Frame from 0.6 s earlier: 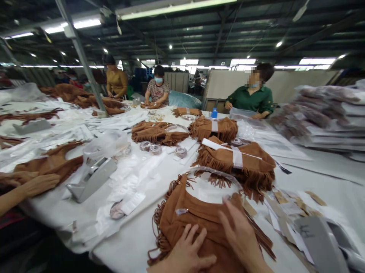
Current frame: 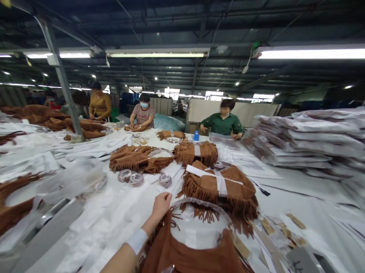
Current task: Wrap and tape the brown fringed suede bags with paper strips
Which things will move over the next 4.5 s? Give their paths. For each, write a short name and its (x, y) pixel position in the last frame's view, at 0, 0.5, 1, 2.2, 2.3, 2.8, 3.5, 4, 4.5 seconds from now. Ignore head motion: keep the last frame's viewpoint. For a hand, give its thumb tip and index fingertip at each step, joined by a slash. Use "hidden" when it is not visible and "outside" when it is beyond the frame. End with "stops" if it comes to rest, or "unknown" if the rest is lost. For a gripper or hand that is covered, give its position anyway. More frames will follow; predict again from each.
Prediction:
brown fringed suede bag: (194, 259) (194, 259) (194, 259) (194, 259) (194, 259) (194, 259) outside stops
white paper strip: (176, 180) (176, 172) (160, 178) outside outside outside outside stops
left hand: (171, 194)/(173, 199) (174, 190)/(171, 189) (150, 196)/(150, 191) outside outside outside outside outside outside

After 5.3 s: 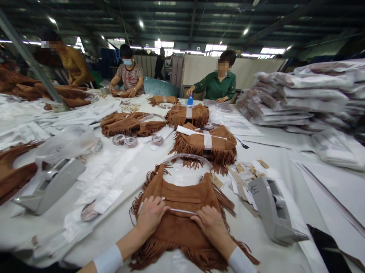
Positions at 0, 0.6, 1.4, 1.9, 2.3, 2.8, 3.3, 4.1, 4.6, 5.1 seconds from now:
white paper strip: (181, 211) (168, 209) (151, 207) (177, 211) stops
translucent paper strip: hidden (178, 178) hidden hidden hidden hidden hidden (180, 175) (179, 168) (178, 203)
left hand: (167, 206)/(162, 209) (166, 201)/(162, 206) (184, 230)/(186, 214) (177, 226)/(184, 212) (177, 228)/(184, 215) (180, 254)/(184, 219) (180, 252)/(184, 218) (179, 249)/(182, 216) (179, 248)/(182, 216) (180, 251)/(181, 218)
right hand: (193, 214)/(198, 218) (191, 209)/(194, 210) (191, 209)/(195, 212) (212, 197)/(206, 199) (185, 251)/(184, 250) (203, 256)/(189, 249) (196, 192)/(193, 187) (176, 172)/(179, 167) (176, 163)/(179, 162) (188, 221)/(176, 210)

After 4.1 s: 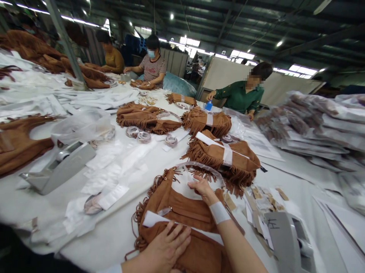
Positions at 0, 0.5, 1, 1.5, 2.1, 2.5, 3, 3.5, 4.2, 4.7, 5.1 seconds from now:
translucent paper strip: (193, 187) (194, 181) (190, 223) (190, 228) (196, 229) (204, 184) (197, 173) (189, 237) (189, 238) (189, 234) (188, 230)
left hand: outside/(192, 238) outside/(191, 238) outside/(190, 241) outside/(188, 237) outside/(189, 237) outside/(189, 235) (181, 272)/(189, 234) outside/(188, 240) (180, 271)/(186, 237) outside/(189, 259) (178, 266)/(189, 261)
right hand: (188, 183)/(191, 177) (191, 174)/(193, 173) (198, 247)/(186, 230) (200, 261)/(185, 237) (210, 255)/(196, 234) (206, 167)/(206, 173) (197, 161)/(198, 169) (196, 270)/(185, 260) outside/(182, 271) outside (195, 229)/(194, 232)

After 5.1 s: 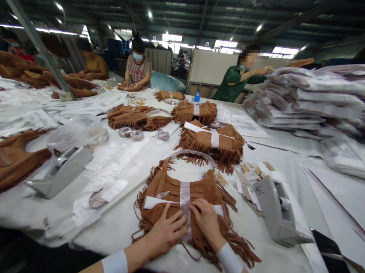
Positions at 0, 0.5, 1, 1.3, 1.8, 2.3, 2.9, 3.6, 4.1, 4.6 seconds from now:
left hand: (179, 233)/(188, 227) (177, 235)/(190, 229) (171, 237)/(188, 231) (170, 238)/(189, 231) (172, 238)/(188, 232) (169, 236)/(186, 231) (173, 240)/(185, 232) (182, 239)/(185, 234) stops
right hand: (191, 202)/(190, 205) (191, 232)/(194, 224) (237, 261)/(223, 243) (208, 244)/(200, 225) (189, 218)/(179, 203) (192, 247)/(183, 227) (195, 238)/(185, 235) (189, 242)/(184, 237) (184, 271)/(179, 269) (187, 272)/(179, 271)

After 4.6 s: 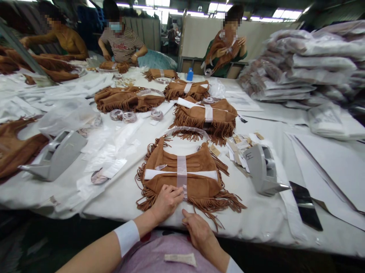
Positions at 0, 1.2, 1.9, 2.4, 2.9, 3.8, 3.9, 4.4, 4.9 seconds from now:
translucent paper strip: (182, 177) (182, 175) (183, 175) (183, 176) (183, 172) (183, 169) (186, 169) (183, 174) (184, 174)
piece of clear tape: hidden hidden hidden hidden hidden hidden hidden (291, 189) (283, 183)
left hand: (182, 199)/(185, 197) (181, 199)/(185, 195) (182, 194)/(181, 197) (176, 189)/(181, 187) (187, 198)/(191, 189) (193, 209)/(189, 188) (192, 210)/(189, 190) (190, 210)/(191, 190) (190, 209)/(193, 191)
right hand: (189, 221)/(182, 222) (190, 215)/(182, 218) (187, 177)/(186, 181) (186, 175)/(186, 178) (184, 174)/(187, 177) (184, 188)/(180, 179) (182, 188)/(179, 176) (304, 183)/(294, 187) (290, 183)/(287, 187)

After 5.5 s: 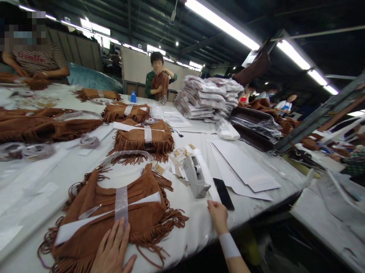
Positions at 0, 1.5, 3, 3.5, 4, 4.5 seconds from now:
piece of clear tape: (209, 196) (119, 199) hidden hidden hidden hidden
piece of clear tape: hidden hidden (205, 180) (211, 189) (209, 195) (139, 199)
right hand: (209, 197)/(210, 204) (118, 202)/(113, 195) (208, 179)/(206, 183) (213, 190)/(212, 194) (211, 196)/(211, 202) (141, 198)/(142, 202)

